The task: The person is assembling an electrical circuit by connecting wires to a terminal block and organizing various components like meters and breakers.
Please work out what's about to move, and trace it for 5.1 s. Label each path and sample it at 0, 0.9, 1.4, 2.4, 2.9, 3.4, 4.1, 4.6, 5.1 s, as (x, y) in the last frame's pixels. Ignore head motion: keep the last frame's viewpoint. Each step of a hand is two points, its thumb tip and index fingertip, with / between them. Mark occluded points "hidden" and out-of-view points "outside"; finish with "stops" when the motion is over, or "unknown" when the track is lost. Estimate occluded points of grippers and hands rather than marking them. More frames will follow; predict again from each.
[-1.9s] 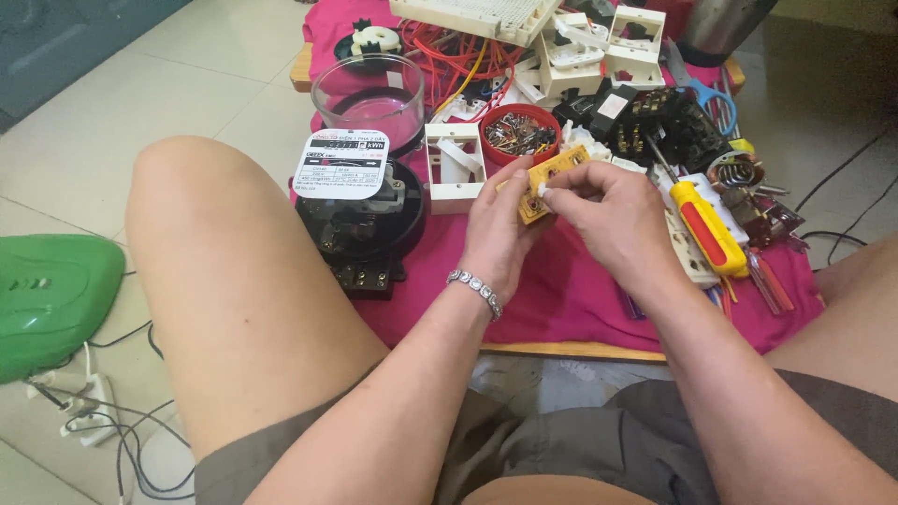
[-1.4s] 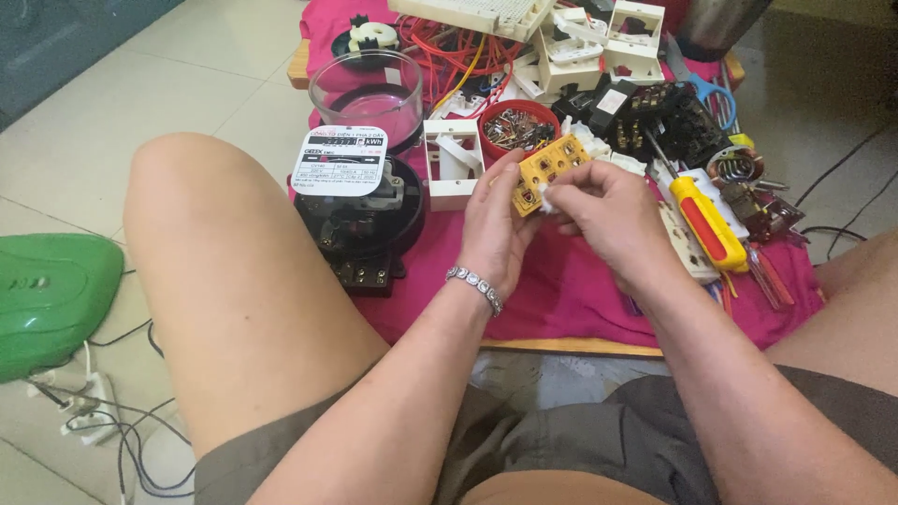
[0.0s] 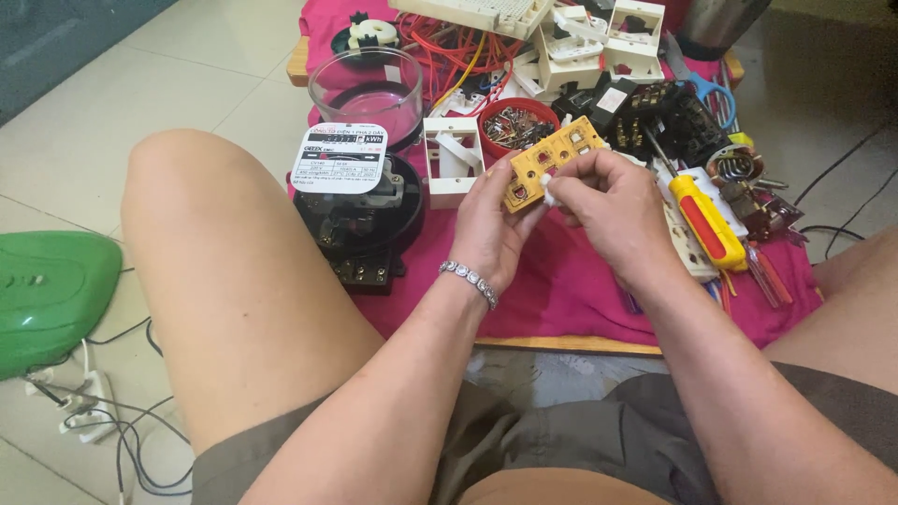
yellow three-outlet socket housing: (551, 163) (552, 162) (552, 162) (554, 144) (530, 141) (539, 141) (542, 146) (534, 148) (548, 184)
small white cleaning wad: (549, 189) (548, 183) (549, 183) (553, 181) (568, 178) (558, 198) (558, 188) (552, 194) (572, 166)
left hand: (502, 156)/(513, 153) (502, 153)/(512, 162) (502, 152)/(510, 162) (512, 157)/(514, 153) (510, 159)/(509, 161) (529, 166)/(513, 152) (534, 175)/(519, 157) (523, 172)/(505, 152) (556, 177)/(537, 181)
right hand: (556, 188)/(557, 180) (555, 184)/(558, 176) (555, 181)/(560, 175) (556, 183)/(560, 176) (573, 169)/(577, 165) (558, 189)/(563, 186) (562, 185)/(563, 177) (553, 185)/(557, 178) (579, 162)/(581, 155)

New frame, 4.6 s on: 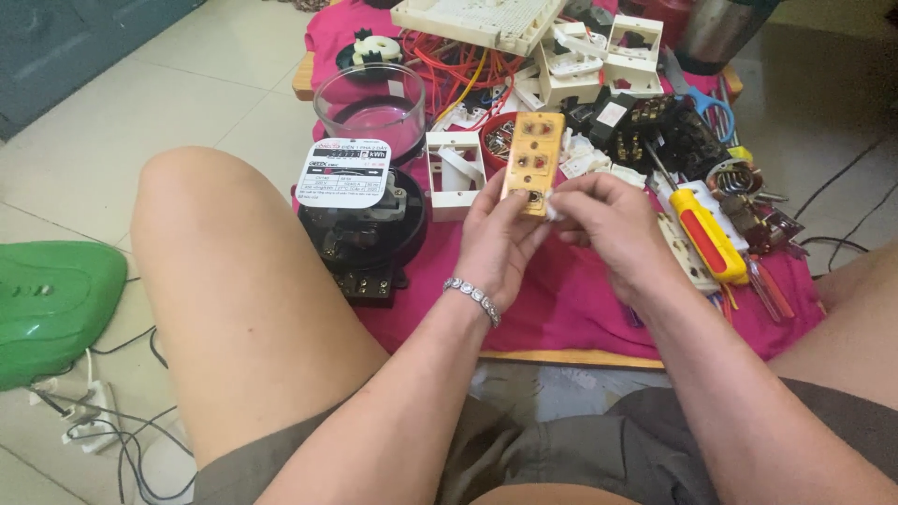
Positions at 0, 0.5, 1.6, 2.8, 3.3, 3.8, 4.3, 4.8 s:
yellow three-outlet socket housing: (532, 163) (546, 198) (549, 209) (528, 229) (522, 236) (520, 226) (522, 233) (501, 210)
small white cleaning wad: (550, 208) (569, 181) (586, 191) (549, 199) (541, 215) (548, 212) (535, 206) (535, 209)
left hand: (521, 187)/(504, 166) (554, 192)/(535, 195) (577, 233)/(545, 192) (529, 192)/(533, 191) (522, 200)/(525, 196) (497, 173)/(510, 161) (524, 196)/(512, 189) (466, 146)/(526, 180)
right hand: (551, 200)/(555, 192) (575, 177)/(577, 170) (589, 182)/(589, 178) (547, 187)/(549, 175) (533, 205)/(535, 190) (545, 195)/(547, 188) (533, 209)/(536, 189) (533, 204)/(534, 187)

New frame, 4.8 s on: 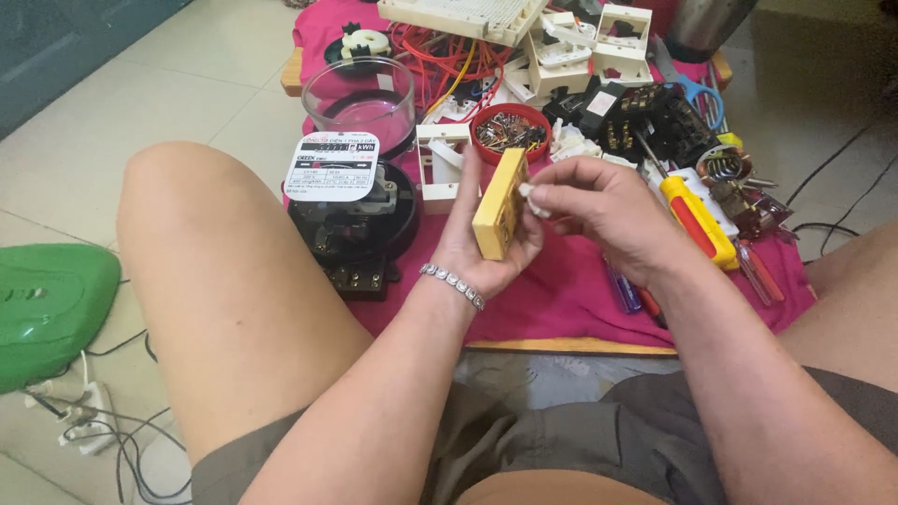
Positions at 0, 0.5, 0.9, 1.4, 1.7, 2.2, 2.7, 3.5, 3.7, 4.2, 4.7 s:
yellow three-outlet socket housing: (500, 202) (507, 209) (505, 203) (511, 205) (501, 198) (511, 207) (535, 223) (521, 228) (536, 238) (490, 215) (497, 218)
small white cleaning wad: (533, 201) (521, 223) (525, 227) (521, 227) (551, 208) (540, 215) (569, 185) (531, 209) (560, 187) (507, 244) (509, 209)
left hand: (464, 138)/(524, 172) (491, 163)/(525, 174) (476, 162)/(507, 174) (483, 173)/(501, 180) (467, 168)/(488, 171) (475, 162)/(493, 168) (525, 170)/(525, 177) (508, 185)/(528, 202) (535, 192)/(546, 217) (474, 182)/(496, 191) (477, 177)/(507, 192)
right hand: (531, 196)/(532, 178) (515, 216)/(518, 204) (521, 220)/(525, 212) (516, 221)/(519, 210) (550, 204)/(552, 195) (535, 207)/(542, 198) (568, 175)/(575, 170) (524, 196)/(530, 187) (559, 178)/(565, 173) (500, 234)/(501, 217) (514, 209)/(517, 190)

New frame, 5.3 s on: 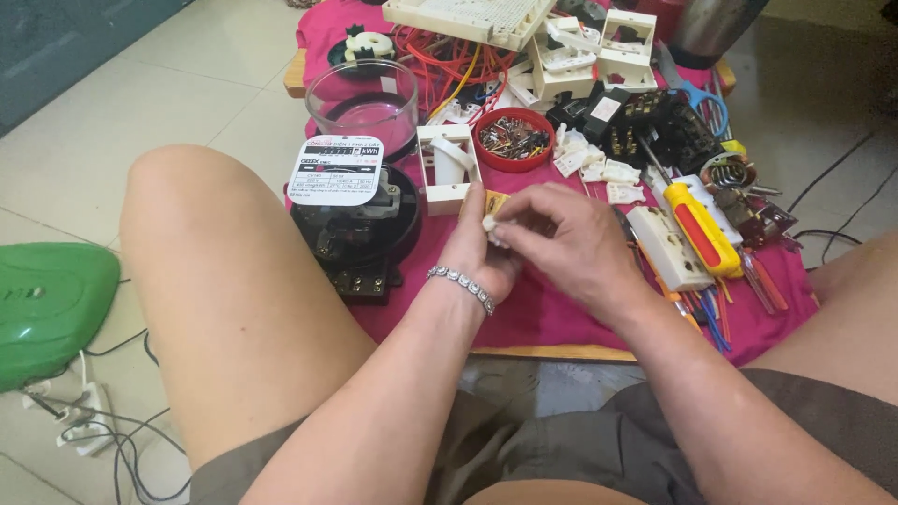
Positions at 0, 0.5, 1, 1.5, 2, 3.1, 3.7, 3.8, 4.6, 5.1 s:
yellow three-outlet socket housing: (495, 212) (496, 216) (528, 205) (528, 220) (530, 228) (529, 228) (528, 221) stops
small white cleaning wad: (494, 231) (499, 230) (560, 182) (595, 169) (546, 198) (533, 213) (550, 208) (542, 212) (531, 232) (535, 238)
left hand: (475, 179)/(513, 203) (474, 186)/(507, 200) (514, 164)/(534, 188) (517, 159)/(557, 201) (521, 180)/(544, 198) (517, 187)/(537, 200) (515, 181)/(534, 194) (514, 180)/(529, 191) (503, 181)/(519, 193) (517, 171)/(523, 189)
right hand: (500, 237)/(497, 220) (505, 239)/(505, 221) (562, 179)/(569, 164) (606, 161)/(611, 154) (547, 199)/(546, 185) (541, 205)/(530, 201) (568, 212)/(558, 206) (553, 218)/(546, 210) (540, 228)/(533, 225) (545, 232)/(536, 231)

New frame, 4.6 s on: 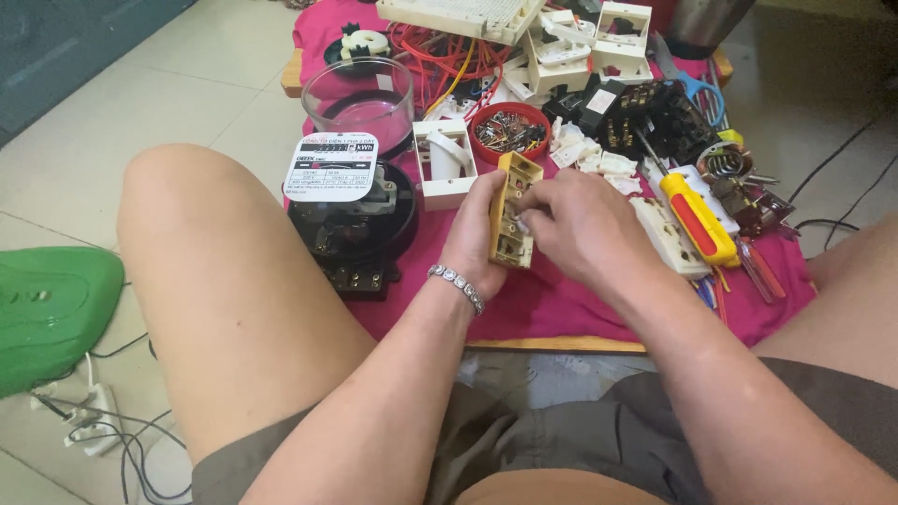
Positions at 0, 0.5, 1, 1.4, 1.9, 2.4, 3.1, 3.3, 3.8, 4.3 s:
yellow three-outlet socket housing: (512, 212) (519, 210) (503, 194) (493, 191) (503, 189) (495, 184) (493, 184) (501, 185) (498, 179) (494, 178)
small white cleaning wad: (522, 223) (527, 228) (513, 220) (507, 216) (510, 215) (502, 209) (501, 209) (503, 206) (511, 201) hidden
left hand: (494, 172)/(510, 184) (507, 161)/(514, 180) (482, 155)/(498, 167) (469, 153)/(485, 164) (495, 150)/(494, 148) (484, 143)/(488, 145) (488, 147)/(484, 147) (503, 151)/(491, 136) (478, 145)/(485, 144) (482, 148)/(487, 153)
right hand: (531, 218)/(525, 215) (536, 222)/(527, 221) (518, 224)/(521, 212) (514, 226)/(509, 211) (517, 222)/(521, 216) (513, 216)/(510, 206) (511, 219)/(506, 205) (509, 222)/(508, 215) (513, 201)/(512, 203) (491, 214)/(492, 206)

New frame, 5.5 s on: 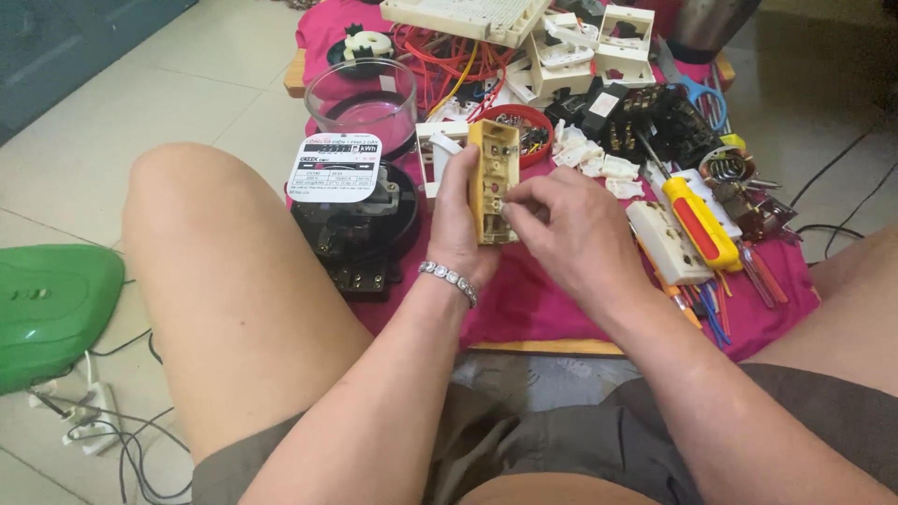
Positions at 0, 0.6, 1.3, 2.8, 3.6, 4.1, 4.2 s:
yellow three-outlet socket housing: (494, 182) (490, 182) (488, 178) (502, 191) (558, 117) (582, 85) (586, 96)
small white cleaning wad: (507, 215) (499, 228) (493, 218) (571, 226) (569, 160) (568, 120) (568, 120)
left hand: (465, 149)/(489, 149) (460, 143)/(491, 148) (455, 143)/(487, 147) (477, 166)/(491, 174) (536, 101)/(535, 110) (537, 113)/(535, 120) (539, 111)/(538, 118)
right hand: (511, 212)/(509, 204) (509, 227)/(511, 220) (503, 221)/(496, 211) (577, 230)/(572, 215) (589, 87)/(578, 109) (599, 93)/(614, 85) (596, 103)/(616, 95)

